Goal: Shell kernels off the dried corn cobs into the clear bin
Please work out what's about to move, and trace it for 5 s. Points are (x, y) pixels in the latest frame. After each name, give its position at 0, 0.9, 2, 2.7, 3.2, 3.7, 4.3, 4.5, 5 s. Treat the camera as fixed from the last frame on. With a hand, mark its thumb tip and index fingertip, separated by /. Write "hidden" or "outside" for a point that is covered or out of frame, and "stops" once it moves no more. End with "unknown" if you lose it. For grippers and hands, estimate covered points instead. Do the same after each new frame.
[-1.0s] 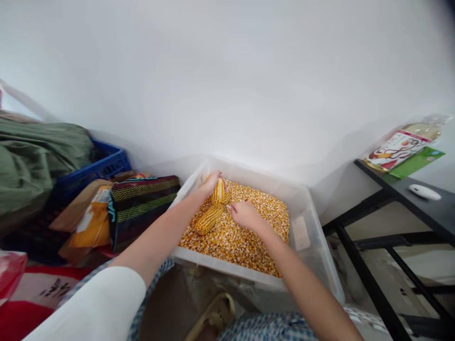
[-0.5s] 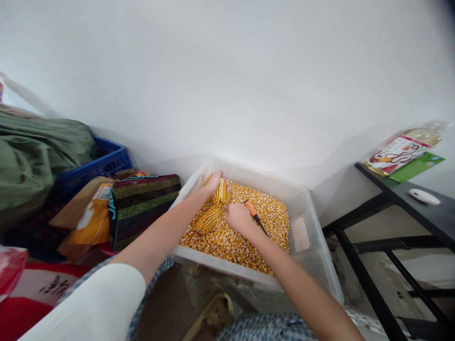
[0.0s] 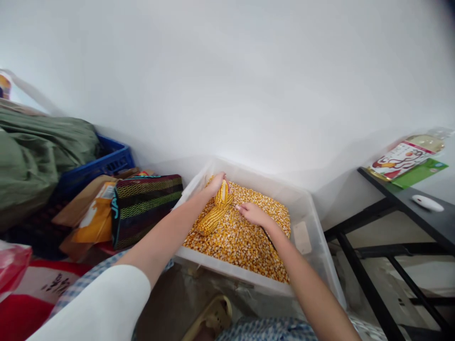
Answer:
small green screwdriver: (237, 206) (233, 205) (236, 208) (232, 209) (229, 210) (229, 211) (239, 211) (237, 210) (232, 209)
left hand: (226, 171)/(232, 183) (217, 174)/(226, 179) (230, 173)/(235, 182) (221, 170)/(228, 180) (221, 171)/(227, 180) (223, 171)/(228, 182) (238, 177)/(238, 189) (227, 173)/(233, 183) (219, 172)/(228, 181)

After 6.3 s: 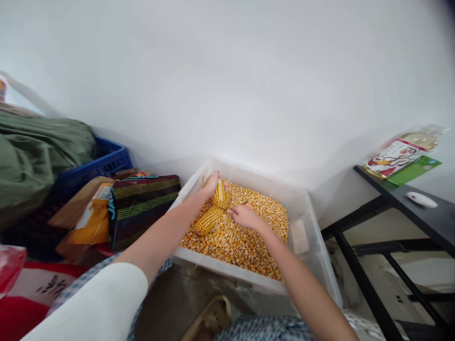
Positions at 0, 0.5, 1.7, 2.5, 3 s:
dried yellow corn cob: (219, 191) hidden hidden (229, 195) (228, 194)
small green screwdriver: (230, 210) (226, 210) (239, 223) stops
orange and black screwdriver: (252, 208) (252, 208) (263, 198) (254, 187) (248, 183)
right hand: (229, 212)/(232, 219) (227, 211)/(230, 217) (267, 183)/(269, 183) (264, 174)/(265, 177) (258, 162)/(263, 165)

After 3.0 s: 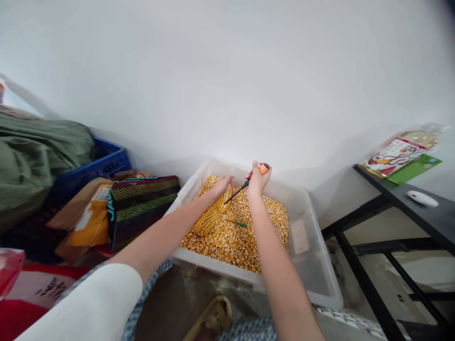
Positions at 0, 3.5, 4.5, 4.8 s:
dried yellow corn cob: (227, 194) (218, 190) (223, 192) (224, 192)
small green screwdriver: (237, 224) (229, 200) (236, 193) (237, 194)
left hand: (233, 175)/(234, 189) (220, 172)/(226, 182) (226, 174)/(236, 182) (226, 175)/(234, 184)
right hand: (257, 161)/(261, 165) (231, 202)/(231, 204) (234, 193)/(236, 197) (236, 193)/(236, 197)

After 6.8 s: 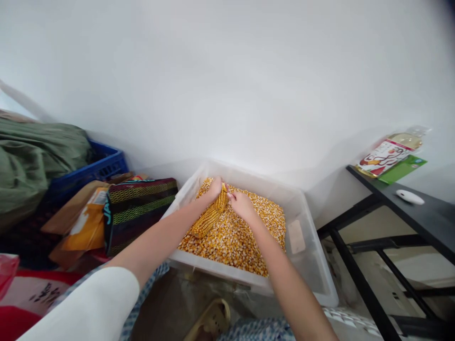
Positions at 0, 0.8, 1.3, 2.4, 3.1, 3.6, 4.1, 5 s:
small green screwdriver: (230, 194) (233, 194) (233, 196) (232, 194) (242, 185) (237, 186) (235, 189) (231, 195)
right hand: (230, 195)/(230, 201) (231, 193)/(229, 200) (230, 194)/(227, 204) (230, 193)/(229, 201) (235, 185)/(234, 192) (232, 187)/(232, 193) unknown

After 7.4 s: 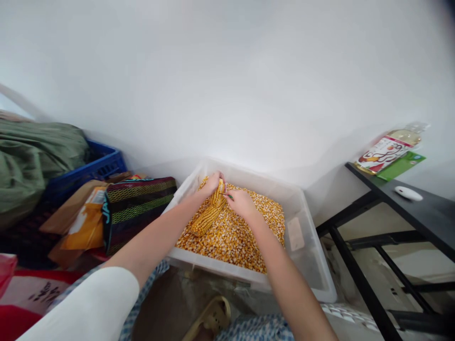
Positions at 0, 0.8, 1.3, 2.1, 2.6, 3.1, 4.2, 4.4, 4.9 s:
dried yellow corn cob: (219, 191) (224, 199) (218, 192) (223, 199) (218, 192) (218, 191) (216, 191) (217, 191) (223, 203)
left hand: (220, 175)/(226, 182) (232, 179)/(233, 190) (221, 175)/(226, 181) (231, 179)/(232, 190) (220, 175)/(225, 182) (219, 175)/(226, 181) (217, 175)/(225, 181) (217, 175)/(226, 180) (237, 182)/(236, 193)
right hand: (226, 197)/(226, 198) (231, 200)/(230, 201) (228, 199)/(228, 201) (229, 201)/(229, 204) (227, 200)/(228, 202) (224, 200)/(223, 201) (225, 202)/(225, 203) (223, 202)/(223, 203) (229, 206)/(228, 208)

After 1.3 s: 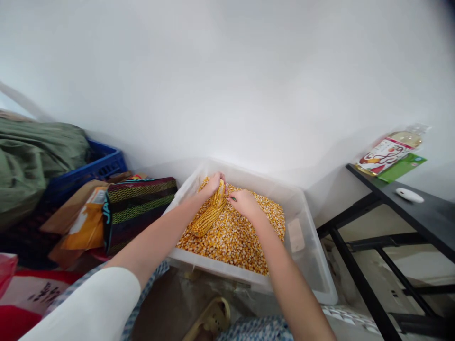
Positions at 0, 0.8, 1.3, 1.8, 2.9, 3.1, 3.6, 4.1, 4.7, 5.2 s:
dried yellow corn cob: (219, 192) (224, 200) (219, 192) (219, 192) (217, 192) (218, 192) (224, 204) (219, 192) stops
small green screwdriver: (231, 198) (233, 200) (231, 199) (226, 199) (228, 201) (225, 200) (233, 203) (231, 198) (228, 198) (236, 188)
left hand: (222, 176)/(227, 182) (232, 180)/(233, 191) (221, 175)/(226, 182) (220, 176)/(227, 182) (218, 176)/(226, 182) (218, 176)/(227, 181) (238, 183)/(237, 194) (221, 176)/(226, 182) (221, 176)/(227, 183) unknown
right hand: (229, 199)/(230, 201) (230, 202)/(230, 204) (228, 201)/(229, 203) (225, 201)/(224, 201) (226, 203)/(226, 204) (224, 202)/(224, 204) (230, 206)/(229, 208) (229, 200)/(228, 203) (226, 200)/(226, 204) (230, 190)/(231, 195)

